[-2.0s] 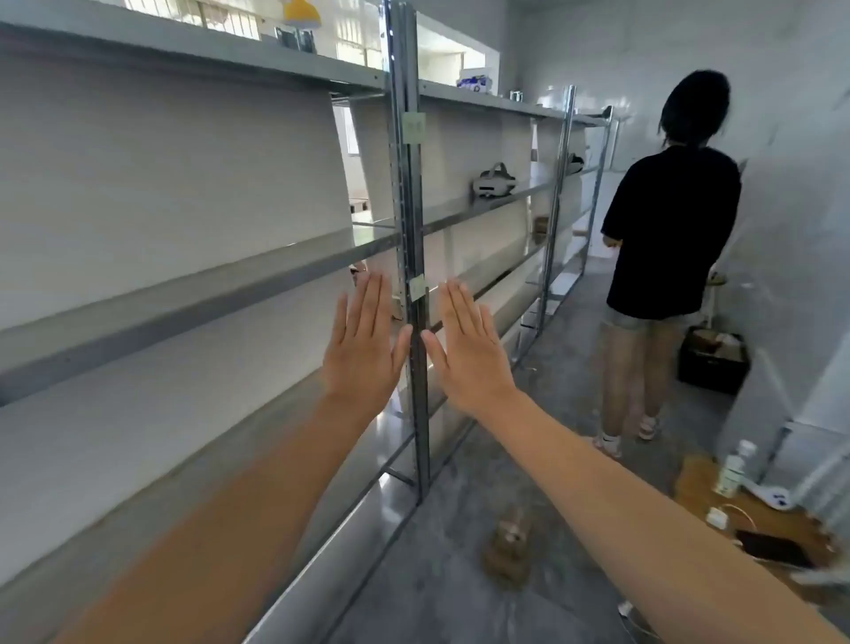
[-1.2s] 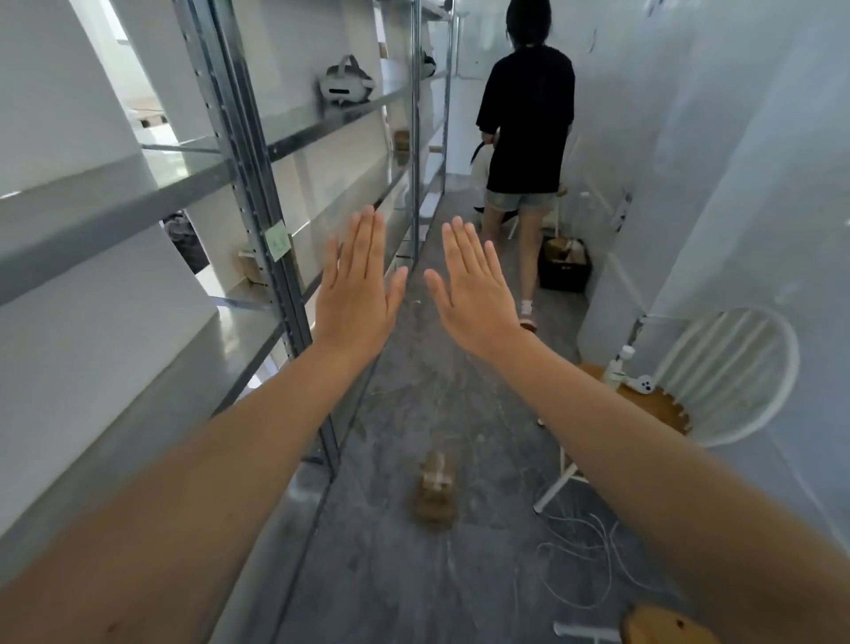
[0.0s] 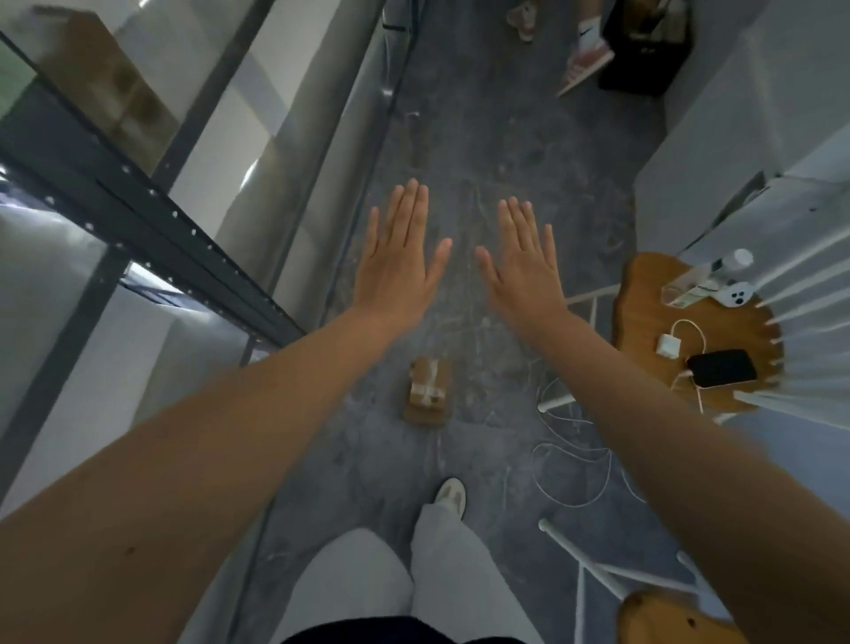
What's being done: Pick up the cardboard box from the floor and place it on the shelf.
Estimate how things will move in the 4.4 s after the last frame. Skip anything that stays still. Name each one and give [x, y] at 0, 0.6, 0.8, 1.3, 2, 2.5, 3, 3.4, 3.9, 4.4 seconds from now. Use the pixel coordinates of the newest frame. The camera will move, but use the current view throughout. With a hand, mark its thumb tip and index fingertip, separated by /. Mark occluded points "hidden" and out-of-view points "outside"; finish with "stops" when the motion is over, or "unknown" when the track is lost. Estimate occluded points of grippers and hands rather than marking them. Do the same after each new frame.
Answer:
taped cardboard box with green note: [428, 384] [428, 384] [428, 384] [431, 384] [407, 332] [327, 242] [126, 254] hidden hidden hidden
left hand: [442, 239]/[415, 187] [408, 319]/[396, 307] [403, 342]/[396, 338] [406, 369]/[417, 383] [376, 319]/[382, 341] [272, 248]/[295, 256] outside/[21, 257] unknown
right hand: [483, 245]/[509, 201] [464, 330]/[478, 312] [456, 350]/[468, 337] [452, 374]/[447, 381] [433, 322]/[421, 332] [370, 216]/[354, 230] [227, 186]/[186, 222] outside unknown

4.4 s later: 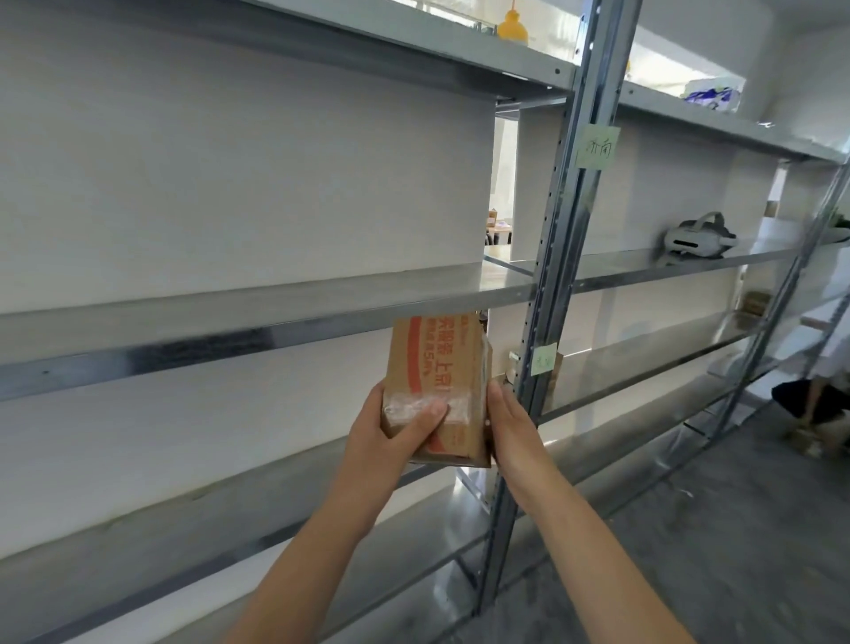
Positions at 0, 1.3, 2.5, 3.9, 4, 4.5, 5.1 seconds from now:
taped cardboard box with green note: [437, 389] [440, 396] [418, 417] [435, 394] [434, 394] [422, 400] [424, 413]
left hand: [443, 405]/[420, 380] [381, 377]/[404, 378] [361, 384]/[378, 411] [384, 413]/[377, 356] [386, 415]/[362, 354] [387, 402]/[378, 362] [386, 397]/[389, 362]
right hand: [487, 379]/[462, 378] [495, 375]/[471, 380] [481, 391]/[455, 389] [497, 400]/[483, 380] [496, 400]/[481, 380] [467, 415]/[471, 375] [447, 434]/[470, 370]

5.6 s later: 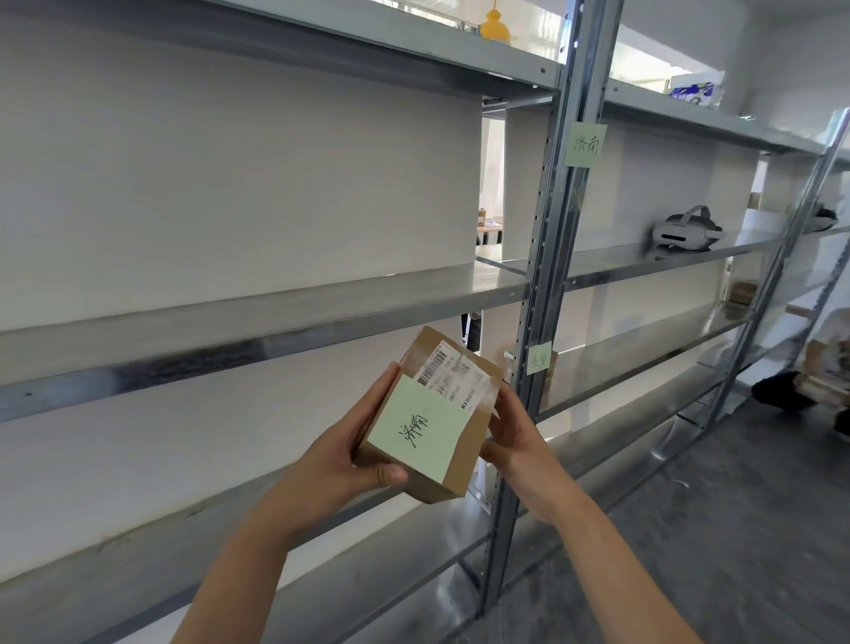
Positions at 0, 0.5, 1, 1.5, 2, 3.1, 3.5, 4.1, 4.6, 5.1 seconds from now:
taped cardboard box with green note: [430, 414] [416, 383] [401, 376] [292, 409] outside hidden hidden hidden hidden hidden
left hand: [411, 473]/[397, 370] [357, 413]/[333, 382] [313, 384]/[323, 352] [180, 448]/[190, 398] outside unknown
right hand: [456, 442]/[472, 377] [459, 414]/[474, 359] [478, 373]/[462, 362] [382, 383]/[356, 362] [95, 569]/[34, 559] unknown

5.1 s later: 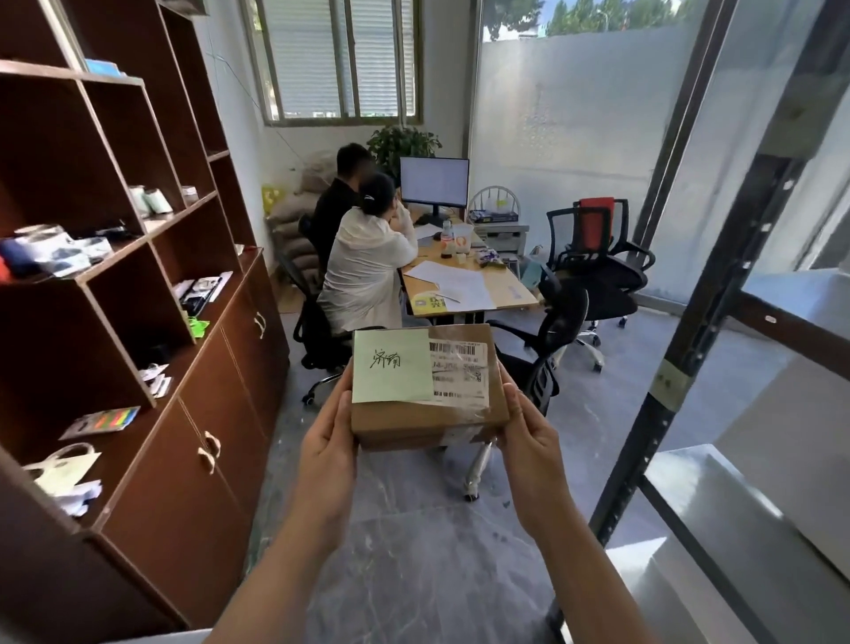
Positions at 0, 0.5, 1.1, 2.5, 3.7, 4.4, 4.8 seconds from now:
taped cardboard box with green note: [426, 385] [396, 322] [530, 341] [634, 437] [730, 500] [747, 514] [754, 519]
left hand: [356, 391]/[364, 359] [345, 322]/[357, 303] [486, 319]/[508, 320] [611, 405]/[621, 398] [690, 438]/[711, 447] [717, 453]/[731, 465] [721, 460]/[732, 473]
right hand: [507, 391]/[490, 361] [449, 331]/[447, 309] [580, 356]/[579, 338] [671, 466]/[671, 457] [798, 557]/[790, 535] [817, 565]/[811, 551] [831, 568]/[824, 550]

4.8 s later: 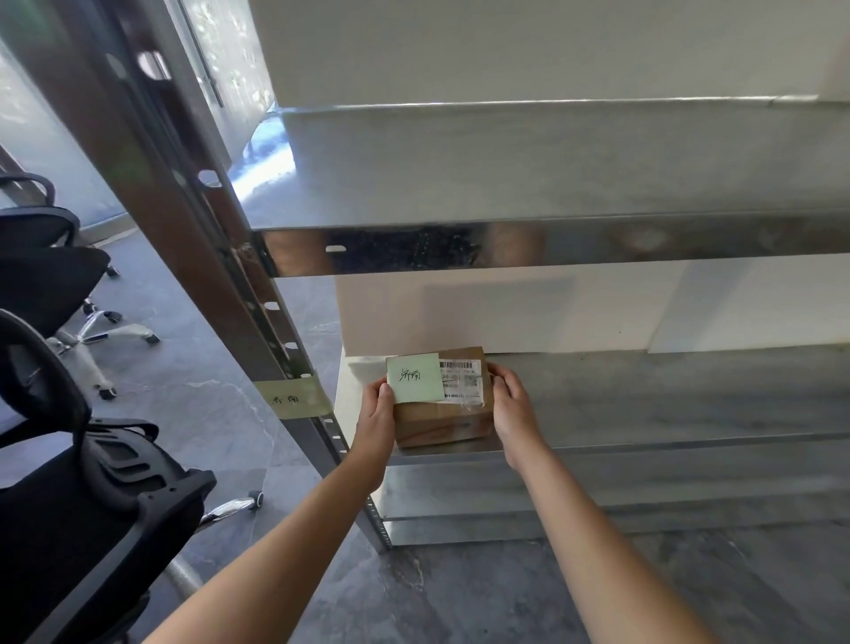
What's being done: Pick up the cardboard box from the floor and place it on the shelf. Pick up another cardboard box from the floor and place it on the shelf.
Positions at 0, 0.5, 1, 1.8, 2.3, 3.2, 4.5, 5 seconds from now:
left hand: [385, 383]/[396, 380] [382, 384]/[385, 372] [415, 387]/[396, 330] outside/[808, 499] unknown
right hand: [500, 379]/[481, 368] [504, 385]/[487, 379] [483, 367]/[495, 330] outside unknown

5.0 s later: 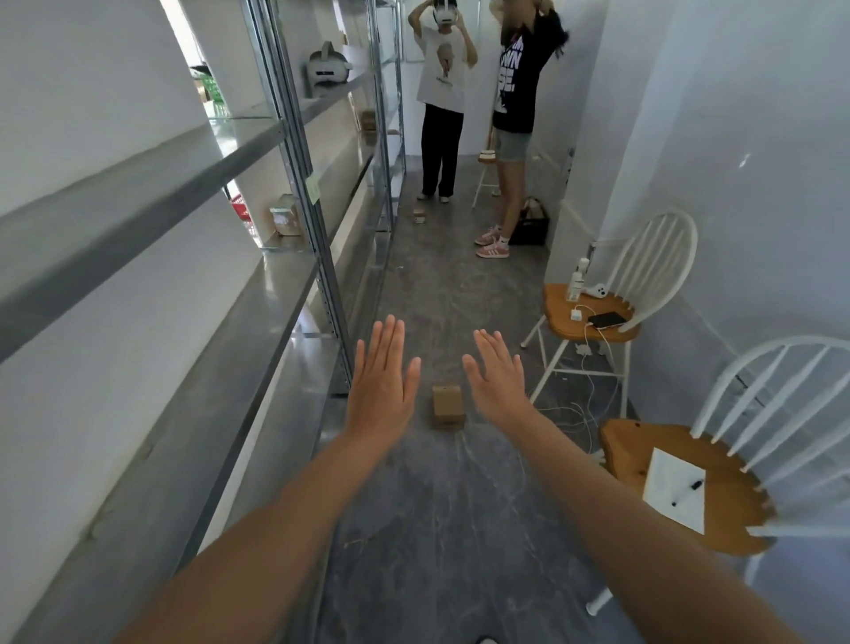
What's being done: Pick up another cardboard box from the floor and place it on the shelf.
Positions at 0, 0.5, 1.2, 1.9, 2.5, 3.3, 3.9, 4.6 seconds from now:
left hand: [414, 359]/[395, 320] [454, 267]/[432, 243] [462, 235]/[444, 218] [431, 210]/[420, 196] [428, 223]/[419, 213] [449, 231]/[439, 226] [434, 307]/[426, 307] [424, 376]/[418, 378]
right hand: [469, 354]/[478, 331] [490, 275]/[495, 261] [487, 250]/[492, 238] [460, 218]/[468, 211] [456, 232]/[463, 226] [470, 234]/[473, 233] [466, 304]/[468, 305] [462, 367]/[464, 368]

